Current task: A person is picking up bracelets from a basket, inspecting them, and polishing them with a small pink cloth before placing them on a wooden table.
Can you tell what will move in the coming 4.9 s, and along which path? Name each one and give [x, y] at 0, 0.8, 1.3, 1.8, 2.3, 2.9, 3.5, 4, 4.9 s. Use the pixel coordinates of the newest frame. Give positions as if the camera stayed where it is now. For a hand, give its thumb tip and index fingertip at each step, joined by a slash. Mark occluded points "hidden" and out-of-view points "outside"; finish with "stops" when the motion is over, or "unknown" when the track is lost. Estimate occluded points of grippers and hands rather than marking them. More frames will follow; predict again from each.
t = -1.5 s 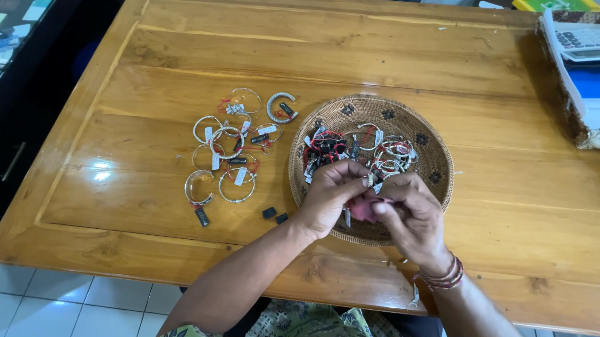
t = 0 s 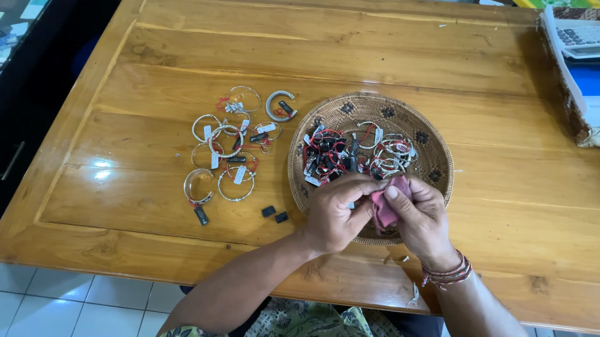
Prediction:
left hand: [379, 195]/[386, 192] [377, 189]/[377, 185] [376, 193]/[384, 188] [368, 188]/[378, 179] [370, 185]/[376, 184] [371, 186]/[377, 183] [384, 196]/[384, 197] [380, 194]/[375, 204] [377, 197]/[378, 199]
right hand: [389, 186]/[385, 199] [374, 195]/[379, 195] [387, 187]/[378, 201] [378, 198]/[375, 201] [375, 198]/[374, 200] [375, 200]/[376, 200] [387, 195]/[382, 201] [386, 193]/[384, 196] [385, 188]/[379, 205]

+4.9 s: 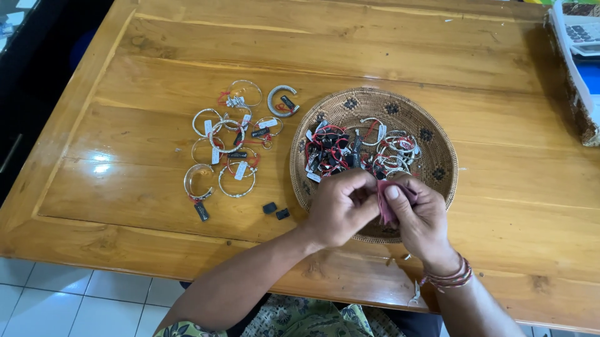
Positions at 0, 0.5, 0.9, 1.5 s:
right hand: [390, 185]/[383, 202] [391, 187]/[383, 202] [404, 174]/[391, 195] [392, 189]/[384, 190]

